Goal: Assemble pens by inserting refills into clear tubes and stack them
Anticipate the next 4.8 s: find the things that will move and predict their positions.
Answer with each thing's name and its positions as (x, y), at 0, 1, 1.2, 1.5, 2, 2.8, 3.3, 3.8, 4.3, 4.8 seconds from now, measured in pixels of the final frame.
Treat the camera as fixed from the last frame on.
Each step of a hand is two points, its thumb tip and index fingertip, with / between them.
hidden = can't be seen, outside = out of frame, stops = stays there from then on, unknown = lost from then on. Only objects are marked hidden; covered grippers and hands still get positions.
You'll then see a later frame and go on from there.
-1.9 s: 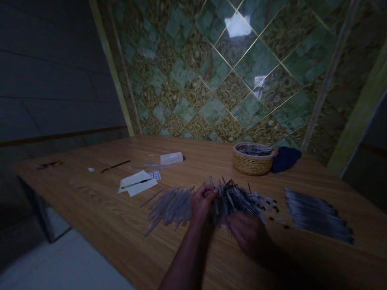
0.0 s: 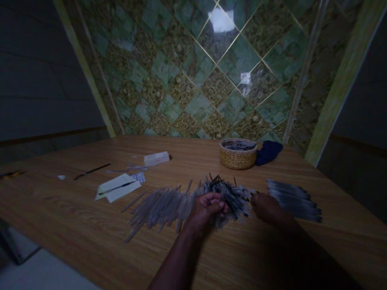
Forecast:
clear pen tube: (220, 207) (228, 211) (230, 212) (229, 209) (228, 209) (238, 222) (251, 223) (250, 223) (271, 227) (272, 224)
left hand: (225, 203)/(222, 201) (233, 213)/(231, 211) (233, 214)/(231, 212) (233, 213)/(232, 212) (232, 212)/(231, 212) (245, 225)/(242, 225) (254, 229)/(249, 235) (255, 229)/(250, 232) (280, 228)/(274, 241) (275, 225)/(276, 235)
right hand: (256, 206)/(254, 208) (235, 192)/(234, 191) (235, 193)/(234, 191) (234, 193)/(233, 192) (233, 193)/(233, 192) (246, 206)/(246, 205) (256, 215)/(254, 213) (259, 218)/(258, 218) (279, 222)/(278, 225) (280, 219)/(281, 224)

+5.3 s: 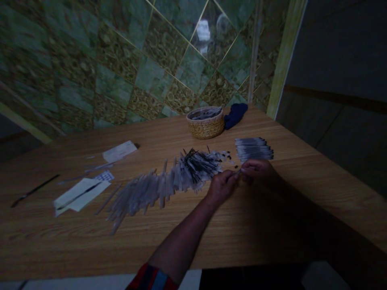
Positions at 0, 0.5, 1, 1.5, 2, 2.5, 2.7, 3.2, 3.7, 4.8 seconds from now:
right hand: (243, 170)/(244, 174) (241, 171)/(243, 176) (242, 172)/(243, 177) (239, 171)/(244, 180) (241, 171)/(245, 176) (242, 167)/(244, 173) (240, 172)/(246, 179) (240, 171)/(247, 181) (240, 171)/(247, 182) (239, 172)/(244, 179)

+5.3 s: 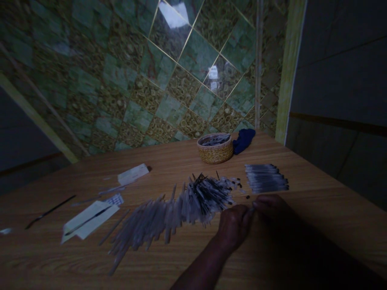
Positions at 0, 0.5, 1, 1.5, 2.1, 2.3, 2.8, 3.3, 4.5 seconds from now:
clear pen tube: (250, 209) (249, 208) (249, 201) (249, 202) (255, 205) (252, 203) (250, 203) (252, 204) (248, 204)
left hand: (250, 213)/(251, 218) (249, 214)/(250, 208) (238, 206)/(241, 211) (239, 207)/(242, 208) (242, 208)/(243, 210) (241, 208)/(243, 209) (240, 208)/(243, 208) (241, 210)/(243, 210) (239, 209)/(241, 210)
right hand: (253, 203)/(260, 213) (254, 198)/(260, 210) (258, 189)/(263, 201) (258, 191)/(263, 201) (259, 192)/(264, 203) stops

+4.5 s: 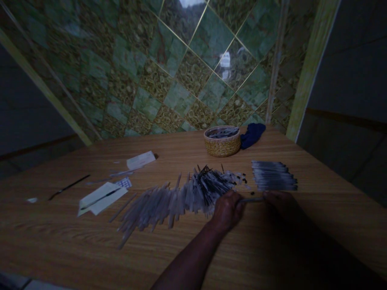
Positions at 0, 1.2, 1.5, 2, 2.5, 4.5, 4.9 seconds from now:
clear pen tube: (252, 200) (250, 199) (251, 199) (249, 201) (249, 200) (239, 190) (232, 186)
left hand: (242, 204)/(244, 205) (240, 202)/(242, 203) (238, 203)/(242, 203) (238, 205)/(241, 200) (239, 204)/(242, 201) (229, 193)/(231, 193) (219, 188)/(224, 189)
right hand: (264, 193)/(267, 204) (262, 192)/(262, 203) (261, 196)/(260, 201) (261, 203)/(260, 205) (261, 204)/(261, 207) unknown

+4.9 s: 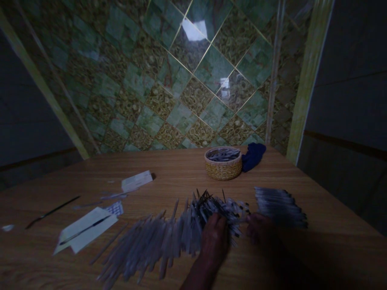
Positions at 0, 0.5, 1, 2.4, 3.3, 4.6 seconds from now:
clear pen tube: (238, 221) (240, 219) (239, 222) (237, 226) (242, 220) (268, 222)
left hand: (224, 224)/(229, 224) (227, 225)/(230, 222) (232, 228)/(236, 230) (235, 230)/(238, 235) (232, 229)/(234, 230) unknown
right hand: (246, 215)/(248, 227) (249, 213)/(250, 222) (245, 217)/(245, 226) (244, 227)/(238, 220) (251, 220)/(245, 214) (263, 206)/(262, 213)

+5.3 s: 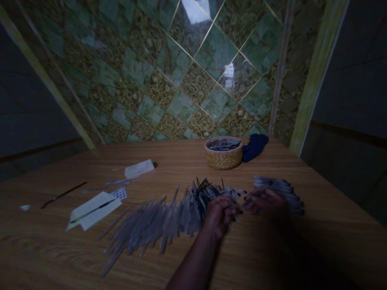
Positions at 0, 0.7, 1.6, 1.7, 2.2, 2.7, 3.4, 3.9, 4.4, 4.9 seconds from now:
clear pen tube: (251, 201) (249, 201) (242, 204) (243, 204) (239, 205) (245, 195) (249, 200) (272, 192) hidden hidden
left hand: (231, 203)/(229, 200) (239, 207)/(237, 204) (241, 219)/(241, 223) (241, 220)/(241, 223) (241, 219)/(240, 223) (239, 211)/(238, 213) (236, 208)/(237, 201) (213, 196)/(216, 193) (212, 199)/(214, 198) (218, 206)/(222, 202)
right hand: (250, 196)/(253, 197) (249, 194)/(251, 196) (241, 210)/(243, 213) (242, 210)/(243, 213) (240, 211)/(242, 215) (246, 198)/(248, 204) (262, 199)/(254, 195) (280, 189)/(274, 187) (247, 211)/(246, 216) (245, 213)/(242, 216)

